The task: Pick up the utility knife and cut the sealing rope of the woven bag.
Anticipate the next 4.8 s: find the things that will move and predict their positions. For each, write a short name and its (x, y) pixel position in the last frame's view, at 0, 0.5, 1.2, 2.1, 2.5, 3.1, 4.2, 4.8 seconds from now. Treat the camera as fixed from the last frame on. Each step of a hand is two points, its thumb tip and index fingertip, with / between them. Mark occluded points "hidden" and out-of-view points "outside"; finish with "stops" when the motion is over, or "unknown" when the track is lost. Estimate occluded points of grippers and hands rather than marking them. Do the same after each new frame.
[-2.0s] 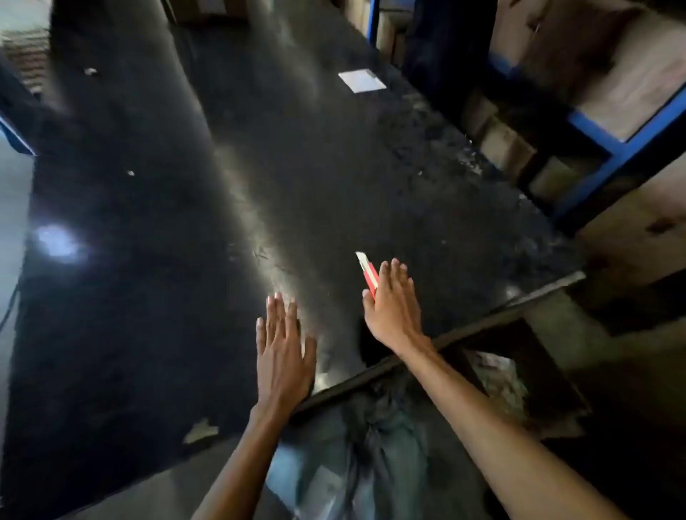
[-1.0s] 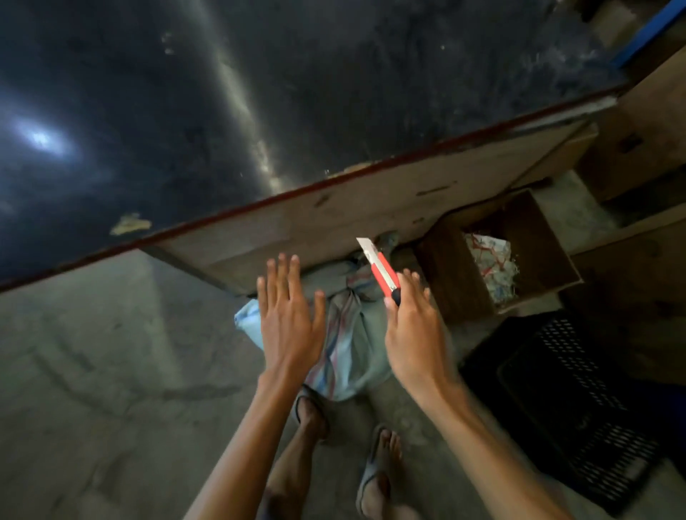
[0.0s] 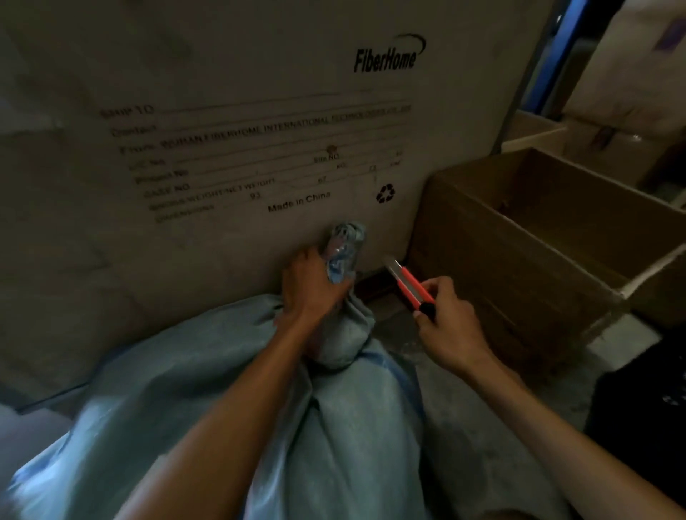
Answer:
red utility knife: (413, 287) (461, 236) (423, 209) (350, 298) (405, 299) (430, 304) (459, 266) (340, 349)
blue-green woven bag: (289, 407) (289, 419) (277, 467) (288, 423) (292, 410) (296, 438) (291, 408) (278, 395)
red sealing rope: hidden hidden (259, 451) (265, 314) (292, 310) (330, 353) (269, 284) (257, 264)
left hand: (352, 275)/(322, 264) (305, 215)/(304, 210) (347, 238)/(350, 262) (278, 289)/(301, 302) (297, 279)/(291, 266) (329, 318)/(300, 302) (305, 283)/(306, 287) (292, 257)/(282, 269)
right hand: (413, 316)/(419, 287) (427, 268)/(456, 227) (363, 299)/(431, 187) (372, 322)/(350, 277) (407, 325)/(390, 307) (381, 305)/(379, 313) (458, 280)/(465, 238) (351, 365)/(348, 289)

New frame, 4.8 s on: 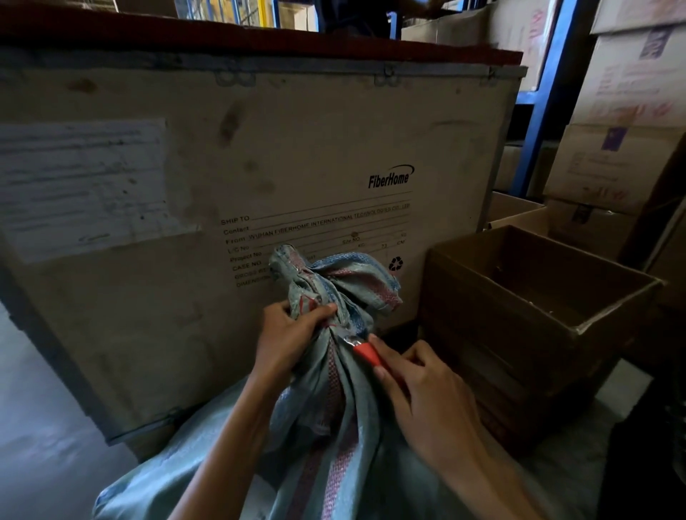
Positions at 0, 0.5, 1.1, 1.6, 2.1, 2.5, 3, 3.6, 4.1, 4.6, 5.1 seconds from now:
red utility knife: (368, 353) (363, 362) (365, 366) (368, 367) (367, 370) (371, 369) (368, 364) (371, 363) (373, 362) (362, 360) (373, 356)
blue-green woven bag: (316, 423) (316, 425) (317, 427) (318, 427) (318, 432) (322, 433) (321, 438) (328, 438) (331, 440) (337, 453) (328, 431)
red sealing rope: (312, 308) (319, 316) (329, 323) (331, 327) (332, 328) (334, 328) (328, 328) (330, 324) (338, 330) (333, 337) (332, 332)
left hand: (334, 303)/(327, 312) (336, 304)/(327, 315) (335, 305)/(327, 316) (338, 309)/(333, 318) (338, 310)/(333, 324) (341, 312)/(338, 328) (337, 320)/(337, 334) (340, 317)/(342, 335) (340, 318)/(343, 337) (332, 320)/(330, 343) (330, 341)/(345, 340)
right hand: (374, 361)/(371, 317) (369, 367)/(368, 321) (358, 372)/(367, 340) (360, 372)/(369, 341) (358, 376)/(372, 348) (361, 377)/(376, 347) (359, 371)/(374, 337) (363, 370)/(376, 339) (364, 376)/(379, 346) (356, 382)/(376, 358) (362, 367)/(376, 347)

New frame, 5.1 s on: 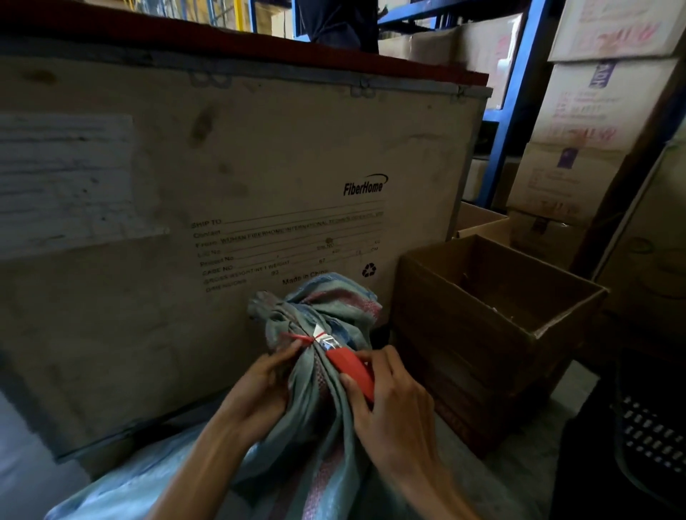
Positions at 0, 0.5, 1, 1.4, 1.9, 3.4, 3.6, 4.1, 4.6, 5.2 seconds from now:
red utility knife: (346, 362) (349, 375) (336, 389) (336, 394) (336, 391) (387, 331) (396, 335) (393, 349) (424, 337) (409, 337)
blue-green woven bag: (300, 440) (305, 452) (291, 469) (289, 478) (297, 478) (315, 469) (316, 471) (320, 480) (332, 485) (348, 467)
red sealing rope: (305, 339) (321, 348) (304, 356) (311, 363) (317, 363) (330, 441) (330, 441) (330, 441) hidden hidden
left hand: (303, 348)/(318, 347) (310, 345)/(301, 342) (294, 348)/(288, 342) (303, 349)/(293, 342) (306, 354)/(301, 359) (316, 337)/(326, 347) (357, 371)/(322, 346) (308, 366)/(318, 345) (358, 408)/(354, 387) (339, 381)/(358, 363)
right hand: (335, 374)/(349, 354) (338, 390)/(356, 375) (320, 398)/(336, 375) (323, 409)/(337, 369) (330, 405)/(341, 389) (395, 347)/(377, 350) (389, 345)/(377, 357) (350, 420)/(381, 356) (397, 380)/(420, 345) (401, 370)/(420, 331)

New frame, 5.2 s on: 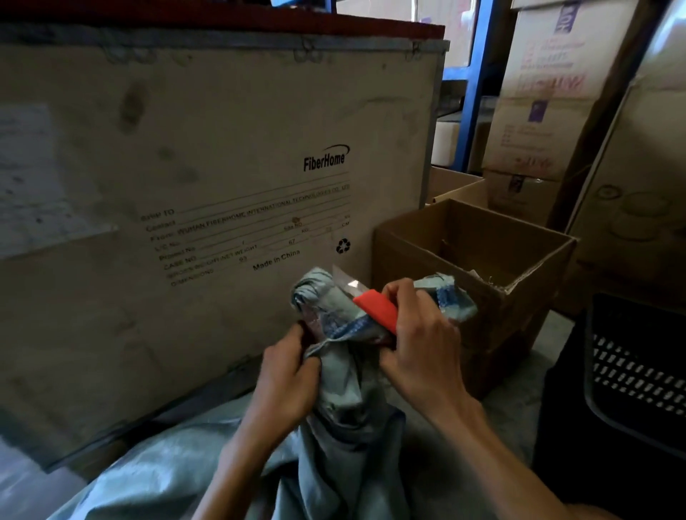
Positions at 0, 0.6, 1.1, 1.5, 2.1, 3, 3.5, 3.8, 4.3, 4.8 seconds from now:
red utility knife: (374, 307) (364, 309) (381, 301) (381, 308) (340, 320) (331, 330) (327, 352) (343, 377) (370, 316) (379, 311)
blue-green woven bag: (322, 440) (315, 447) (313, 447) (301, 451) (290, 432) (296, 435) (293, 441) (290, 445) (305, 451) (314, 447)
left hand: (309, 358)/(327, 338) (329, 364)/(305, 348) (348, 369)/(346, 362) (305, 318)/(327, 320) (267, 302)/(292, 311) (277, 305)/(299, 308) (267, 309)/(289, 318) (257, 305)/(285, 326) (300, 324)/(321, 330) (307, 339)/(326, 341)
right hand: (370, 340)/(383, 299) (334, 352)/(366, 308) (360, 325)/(385, 301) (341, 358)/(369, 320) (335, 337)/(325, 306) (332, 345)/(324, 303) (324, 362)/(312, 339) (339, 382)/(322, 368) (327, 370)/(343, 318) (367, 339)/(363, 300)

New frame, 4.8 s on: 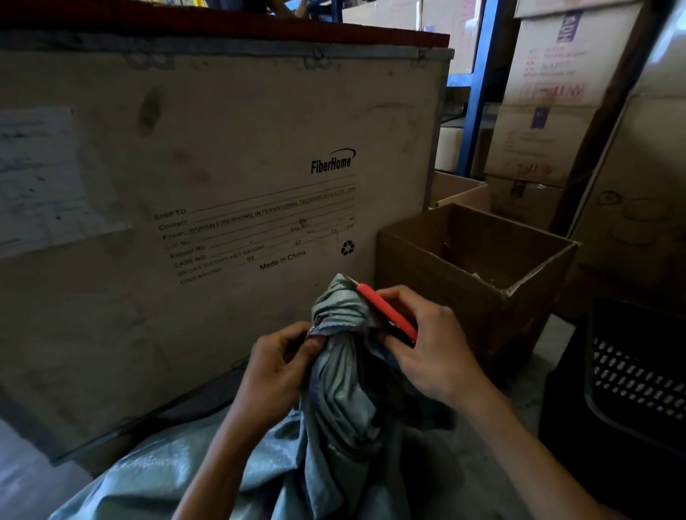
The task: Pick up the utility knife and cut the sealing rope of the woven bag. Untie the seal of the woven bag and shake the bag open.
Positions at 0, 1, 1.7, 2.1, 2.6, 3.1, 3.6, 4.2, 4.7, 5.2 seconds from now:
red utility knife: (385, 309) (394, 305) (401, 317) (421, 311) (402, 316) (373, 317) (432, 385) outside stops
blue-green woven bag: (322, 440) (322, 451) (323, 487) (326, 475) (322, 479) (306, 476) (305, 509) outside (288, 432) (274, 432)
left hand: (315, 336)/(333, 337) (337, 338)/(326, 321) (360, 376)/(328, 325) (333, 339)/(343, 376) (329, 382)/(353, 359) (309, 390)/(329, 378) (294, 362)/(300, 360) (301, 363)/(308, 365) (264, 321)/(297, 333) (234, 341)/(273, 342)
right hand: (373, 336)/(370, 298) (387, 327)/(390, 296) (397, 316)/(398, 313) (408, 309)/(411, 306) (387, 317)/(401, 325) (359, 330)/(370, 328) (451, 370)/(453, 359) (442, 493)/(450, 481) (294, 351)/(296, 348) (348, 327)/(327, 325)

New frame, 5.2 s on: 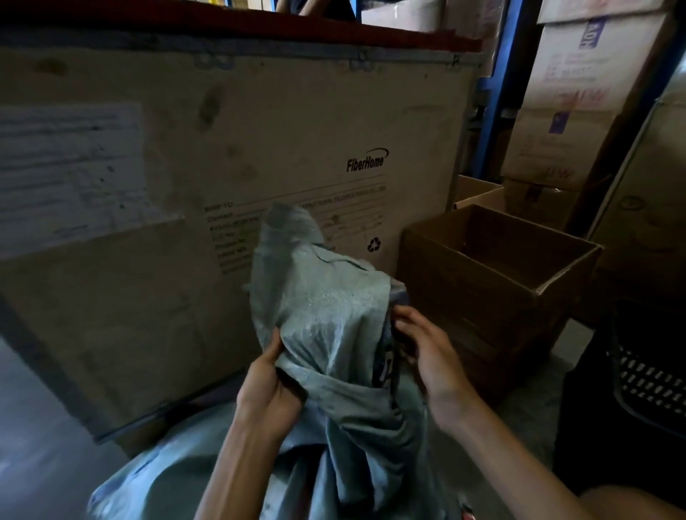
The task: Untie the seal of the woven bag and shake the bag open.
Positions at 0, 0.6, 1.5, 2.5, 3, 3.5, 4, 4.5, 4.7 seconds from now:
blue-green woven bag: (327, 413) (341, 405) (358, 402) (370, 398) (350, 409) (372, 419) (374, 396) (372, 423) (370, 429)
left hand: (284, 328)/(317, 330) (318, 325)/(307, 322) (369, 360)/(346, 313) (357, 345)/(364, 336) (292, 307)/(282, 304) (343, 324)/(332, 309) (278, 280)/(259, 270) (300, 314)/(279, 315) (295, 321)/(275, 319)
right hand: (397, 317)/(379, 314) (397, 335)/(399, 327) (436, 308)/(441, 302) (462, 306)/(432, 320) (453, 319)/(447, 320) (442, 312)/(436, 304) (494, 301)/(485, 290) (445, 341)/(445, 318) (456, 338)/(455, 320)

